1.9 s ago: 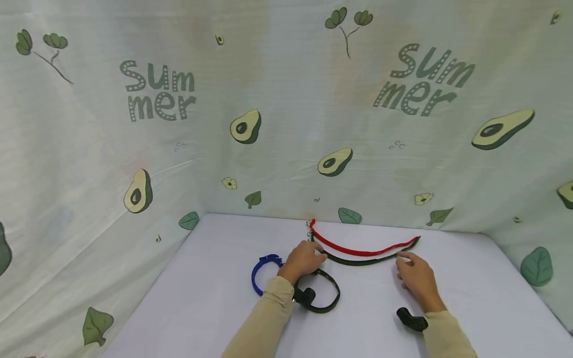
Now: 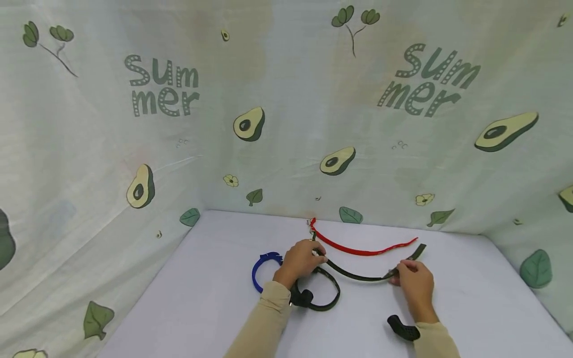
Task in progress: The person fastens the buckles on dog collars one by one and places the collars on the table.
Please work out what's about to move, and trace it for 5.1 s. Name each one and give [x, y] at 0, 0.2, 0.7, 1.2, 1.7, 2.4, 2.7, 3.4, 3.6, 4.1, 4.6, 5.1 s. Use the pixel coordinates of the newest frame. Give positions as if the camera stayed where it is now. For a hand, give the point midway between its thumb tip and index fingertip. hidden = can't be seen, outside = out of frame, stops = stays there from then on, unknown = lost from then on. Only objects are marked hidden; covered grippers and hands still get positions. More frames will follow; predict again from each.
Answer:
dark green dog collar: [364, 278] [362, 281] [360, 291] [356, 297] [355, 300] [353, 304] [352, 304] [351, 307] [351, 308] [350, 312] stops
left hand: [329, 262] [328, 262] [324, 257] [316, 247] [315, 249] [313, 249] [313, 249] [313, 249] [313, 248] [316, 249] [319, 251] [321, 252]
right hand: [408, 267] [406, 267] [410, 263] [406, 261] [397, 259] [390, 262] [387, 262] [379, 263] [378, 265] [373, 263] [370, 263] [363, 265]

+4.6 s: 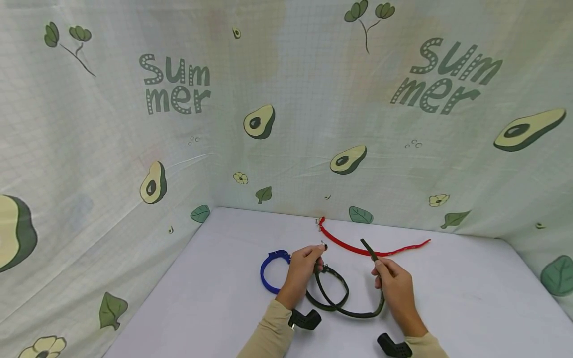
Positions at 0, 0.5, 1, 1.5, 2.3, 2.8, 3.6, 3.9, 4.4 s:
dark green dog collar: [357, 315] [356, 316] [354, 320] [352, 321] [351, 325] [352, 324] [351, 317] [352, 318] [346, 312]
left hand: [328, 251] [330, 252] [336, 255] [343, 262] [351, 272] [351, 257] [342, 251] [347, 257] [356, 272]
right hand: [380, 265] [373, 266] [364, 268] [360, 271] [354, 268] [354, 269] [360, 276] [363, 275] [366, 267]

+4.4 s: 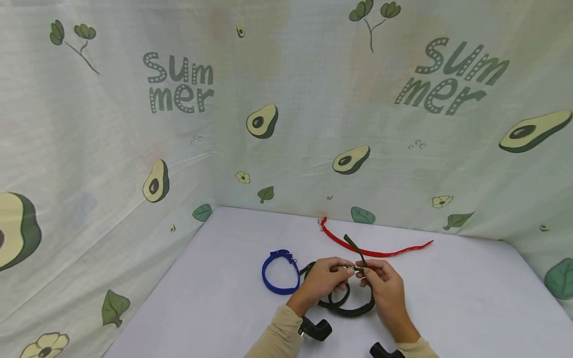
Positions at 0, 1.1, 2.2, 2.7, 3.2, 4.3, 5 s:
left hand: [359, 273] [352, 272] [353, 267] [353, 266] [353, 265] [350, 264] [348, 258]

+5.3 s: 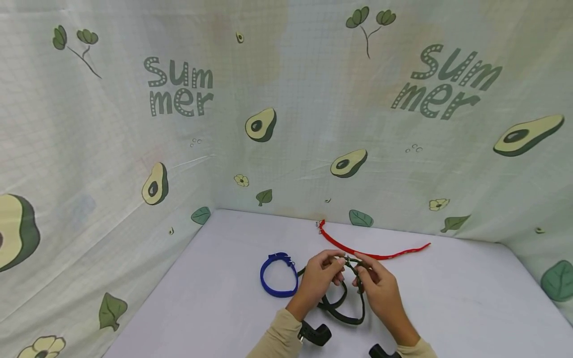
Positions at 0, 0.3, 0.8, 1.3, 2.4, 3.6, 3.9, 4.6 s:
left hand: [348, 260] [345, 259] [342, 256] [348, 259] [339, 253] [360, 268] stops

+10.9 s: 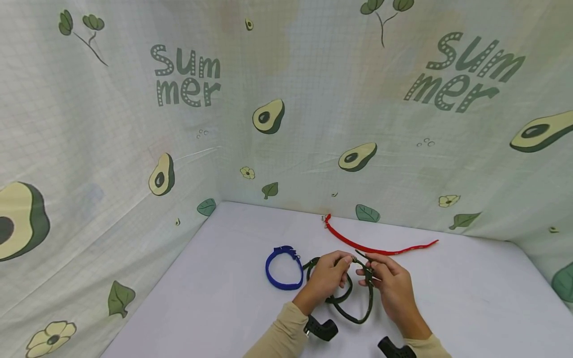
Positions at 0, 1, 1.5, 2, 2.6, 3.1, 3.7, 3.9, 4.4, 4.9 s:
dark green dog collar: [355, 320] [354, 320] [354, 319] [353, 319] [356, 317] [359, 317] [372, 320] [374, 316] [375, 312] [379, 318]
left hand: [357, 262] [360, 265] [361, 263] [360, 262] [362, 262] [360, 263] [361, 269] [360, 270] [360, 271] [363, 280]
right hand: [375, 261] [375, 264] [374, 263] [372, 263] [371, 262] [371, 263] [380, 263] [383, 265] [392, 278] [396, 284]

